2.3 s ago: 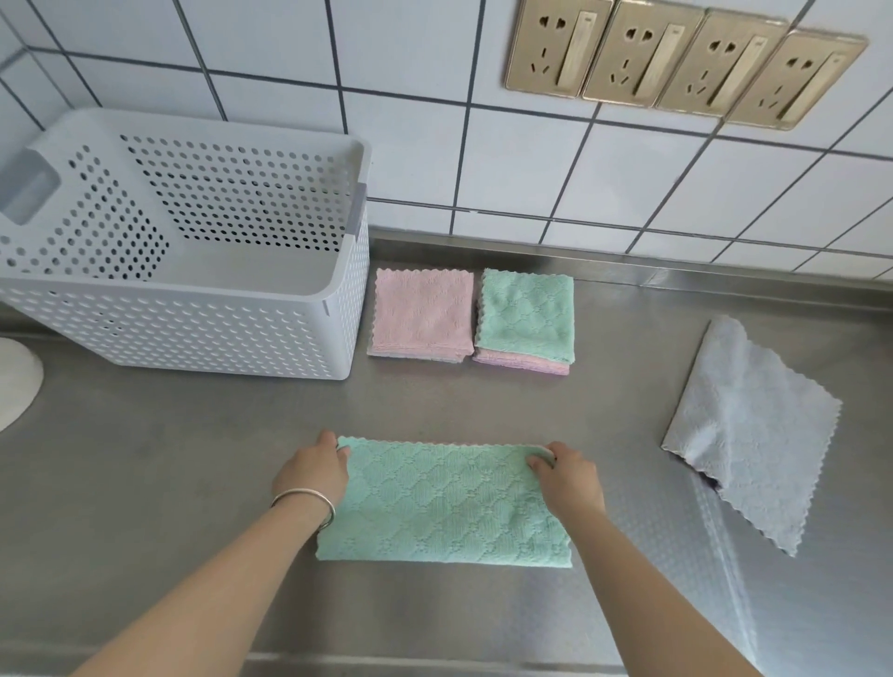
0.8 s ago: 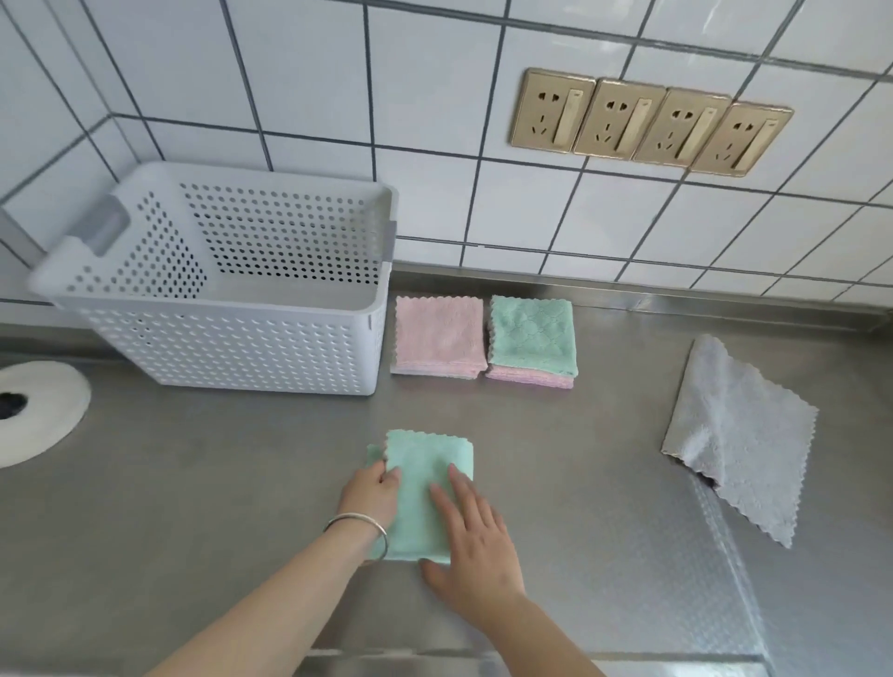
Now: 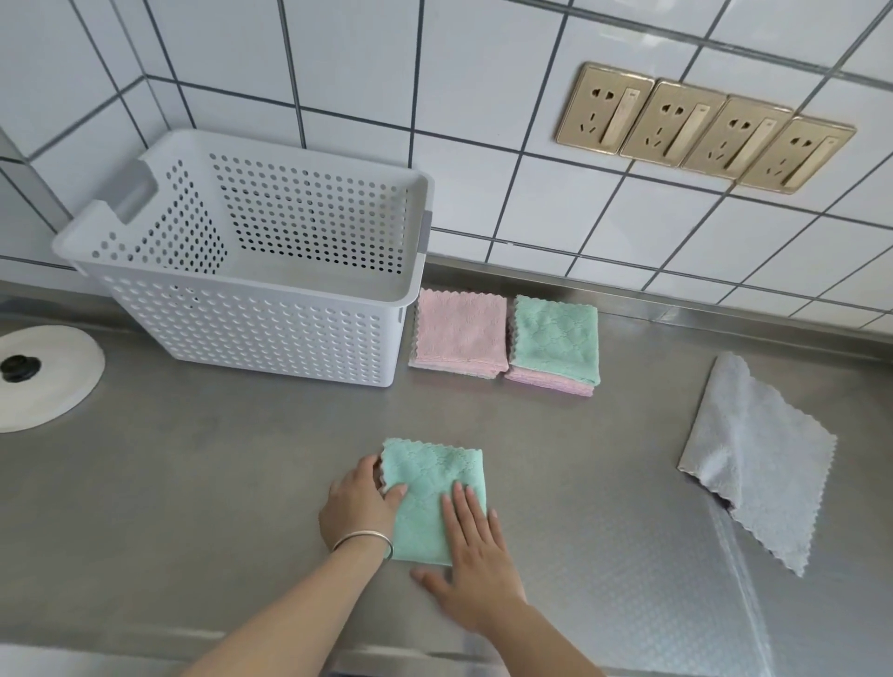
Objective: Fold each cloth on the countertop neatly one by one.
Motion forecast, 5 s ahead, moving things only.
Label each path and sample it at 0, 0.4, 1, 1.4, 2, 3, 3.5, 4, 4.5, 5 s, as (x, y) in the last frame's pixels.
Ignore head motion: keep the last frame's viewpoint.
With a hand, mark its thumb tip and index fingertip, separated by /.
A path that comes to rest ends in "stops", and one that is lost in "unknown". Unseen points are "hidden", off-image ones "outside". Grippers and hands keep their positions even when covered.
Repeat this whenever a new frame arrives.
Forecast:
mint green cloth: (433, 501) (433, 508) (485, 369) (468, 317) (468, 320) (463, 326) stops
purple and grey two-sided cloth: (760, 455) (760, 455) (760, 455) (760, 455) (760, 455) (760, 455) (740, 456) (747, 437) (699, 476) (538, 330)
left hand: (403, 480)/(377, 458) (404, 496)/(382, 494) (461, 363)/(454, 332) (448, 314)/(441, 288) (452, 319)/(439, 291) (462, 323)/(439, 294) (628, 471)/(643, 438) (748, 425)/(733, 429) (581, 352)/(581, 367) (438, 253)/(458, 272)
right hand: (412, 561)/(450, 501) (464, 501)/(483, 496) (525, 375)/(526, 374) (499, 318)/(509, 310) (505, 332)/(502, 313) (489, 323)/(492, 298) (700, 528)/(715, 496) (777, 438)/(759, 442) (768, 434)/(816, 435) (743, 340)/(728, 342)

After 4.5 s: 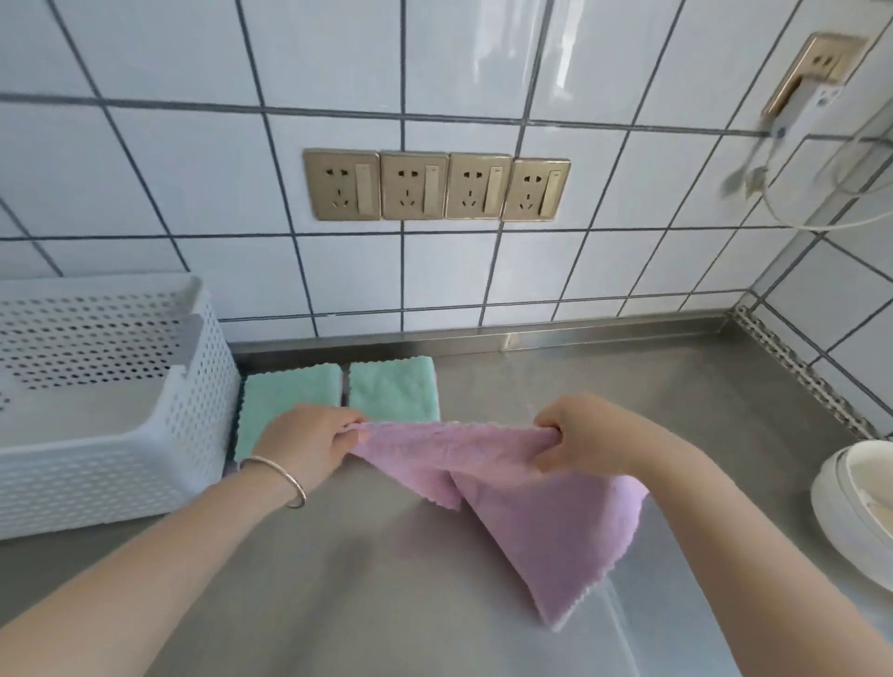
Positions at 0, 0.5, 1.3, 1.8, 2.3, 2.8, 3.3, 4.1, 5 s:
purple and grey two-sided cloth: (537, 503) (327, 406) (329, 667) (338, 616) (342, 602) (342, 602) (337, 606) (286, 598) (278, 610)
left hand: (357, 424)/(365, 438) (63, 396)/(89, 412) outside (180, 611)/(185, 596) (188, 581)/(183, 580) (282, 624)/(292, 585) (344, 660)/(340, 564) (274, 591)/(286, 589) (195, 580)/(196, 586)
right hand: (537, 460)/(567, 453) (448, 390)/(440, 393) outside (413, 577)/(417, 569) (413, 547)/(420, 546) (429, 599)/(463, 576) (417, 632)/(427, 640) outside/(282, 664) outside/(272, 595)

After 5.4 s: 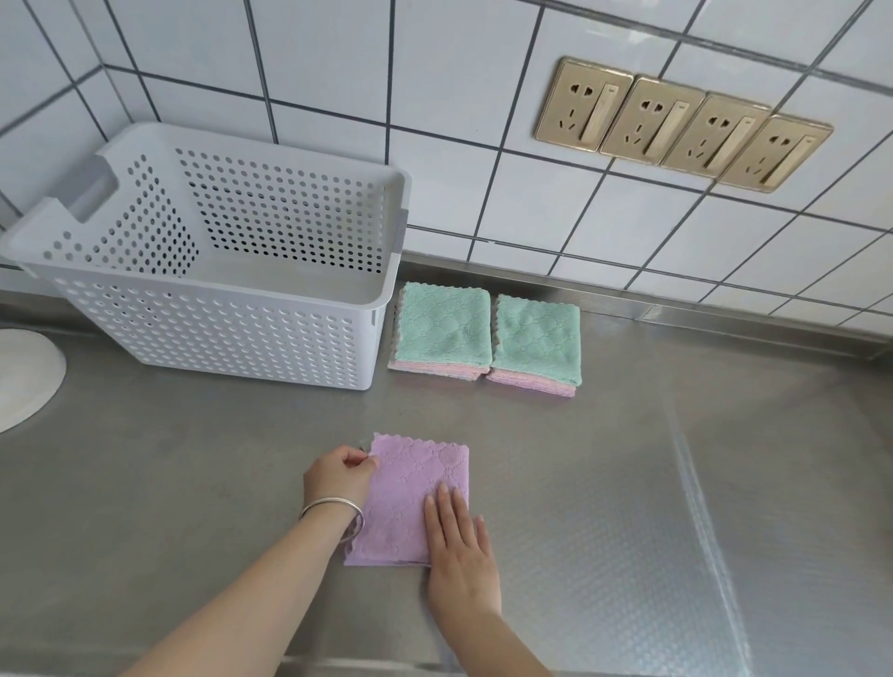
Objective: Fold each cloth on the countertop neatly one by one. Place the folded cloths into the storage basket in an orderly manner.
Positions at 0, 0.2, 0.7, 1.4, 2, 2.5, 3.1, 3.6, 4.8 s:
purple and grey two-sided cloth: (410, 501) (410, 503) (414, 501) (405, 506) (546, 324) (538, 337) (544, 341) (577, 300) (234, 259)
green-topped stack of folded cloths: (536, 343) (536, 343) (536, 343) (536, 343) (536, 343) (536, 343) (567, 371) (605, 348) (205, 285)
left hand: (375, 459)/(373, 462) (367, 461)/(363, 459) (408, 502)/(401, 467) (365, 511)/(343, 517) (505, 316)/(497, 293) (502, 333)/(502, 316) (542, 342)/(514, 309) (554, 271)/(503, 243) (182, 256)/(177, 254)
right hand: (444, 557)/(440, 479) (442, 558)/(439, 477) (423, 505)/(419, 467) (460, 491)/(464, 494) (586, 331)/(583, 340) (578, 343)/(576, 347) (570, 338)/(565, 362) (605, 288)/(586, 306) (280, 267)/(285, 279)

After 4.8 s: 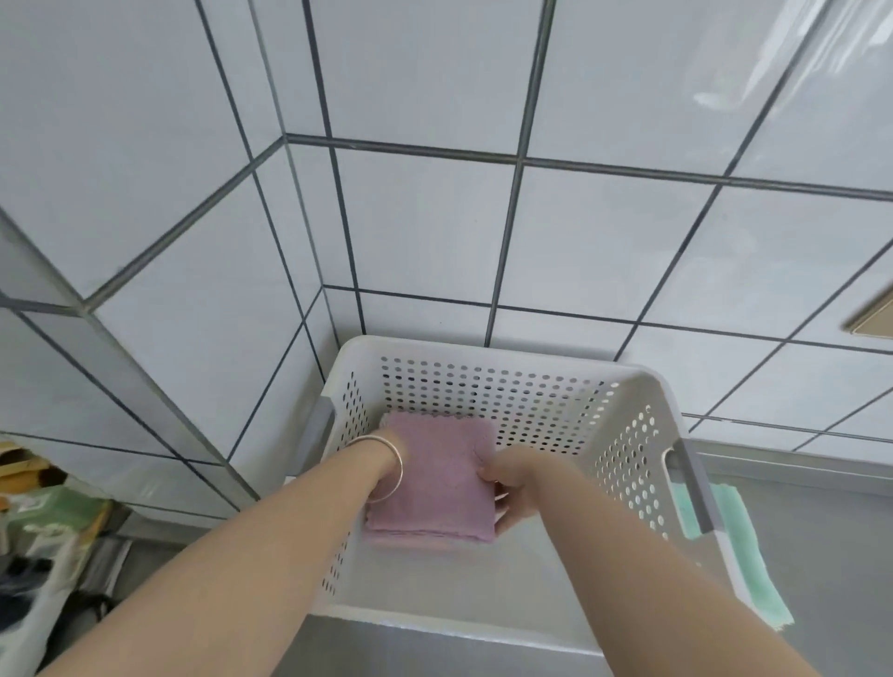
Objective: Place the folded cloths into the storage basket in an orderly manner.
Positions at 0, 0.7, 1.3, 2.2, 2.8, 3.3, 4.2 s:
mint green cloth: (737, 547) (737, 547) (737, 547) (737, 547) (695, 546) outside (548, 488)
purple and grey two-sided cloth: (437, 475) (436, 482) (427, 490) (405, 476) stops
pink-topped stack of folded cloths: (674, 621) (674, 621) (674, 621) (674, 621) (729, 624) (662, 598) (540, 553)
left hand: (383, 479)/(370, 467) (396, 448)/(392, 425) (419, 530)/(404, 441) (780, 563)/(723, 507) (687, 541)/(625, 506) outside/(844, 433) (511, 497)/(512, 446)
right hand: (484, 477)/(479, 481) (460, 479)/(462, 488) (451, 531)/(458, 452) (776, 543)/(782, 530) (713, 521)/(699, 549) outside (574, 492)/(564, 491)

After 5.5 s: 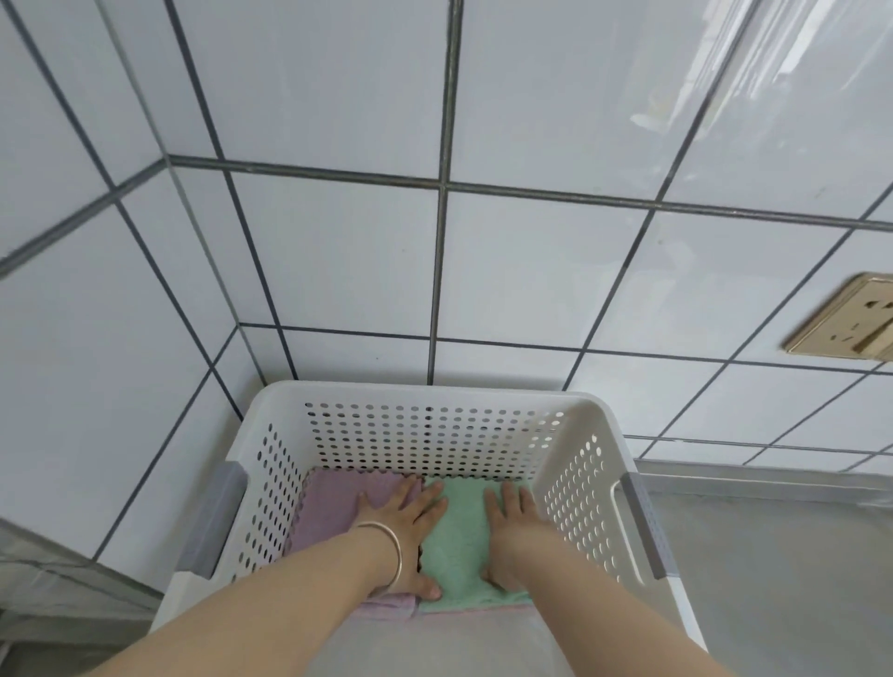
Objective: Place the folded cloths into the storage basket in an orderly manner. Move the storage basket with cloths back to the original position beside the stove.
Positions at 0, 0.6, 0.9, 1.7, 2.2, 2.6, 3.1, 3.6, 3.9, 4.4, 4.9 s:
white perforated storage basket: (433, 530) (430, 554) (438, 564) outside hidden hidden hidden hidden hidden hidden hidden
left hand: (439, 587)/(444, 496) (281, 526)/(247, 460) (231, 524)/(232, 516) outside unknown
right hand: (493, 561)/(495, 486) (625, 510)/(644, 468) (623, 500)/(608, 488) outside unknown

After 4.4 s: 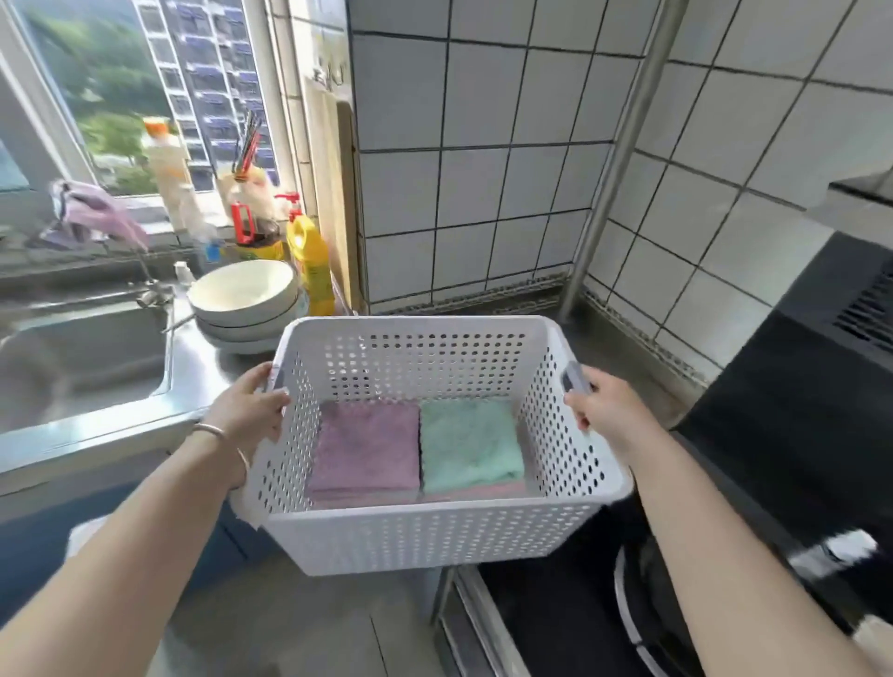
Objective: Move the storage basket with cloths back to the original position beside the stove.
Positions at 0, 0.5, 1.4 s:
white perforated storage basket: (426, 444) (449, 399) (517, 358)
left hand: (282, 402)/(287, 374) (335, 375)/(332, 351) (431, 341)/(412, 325)
right hand: (572, 394)/(559, 368) (556, 350)/(542, 338) (565, 363)/(562, 367)

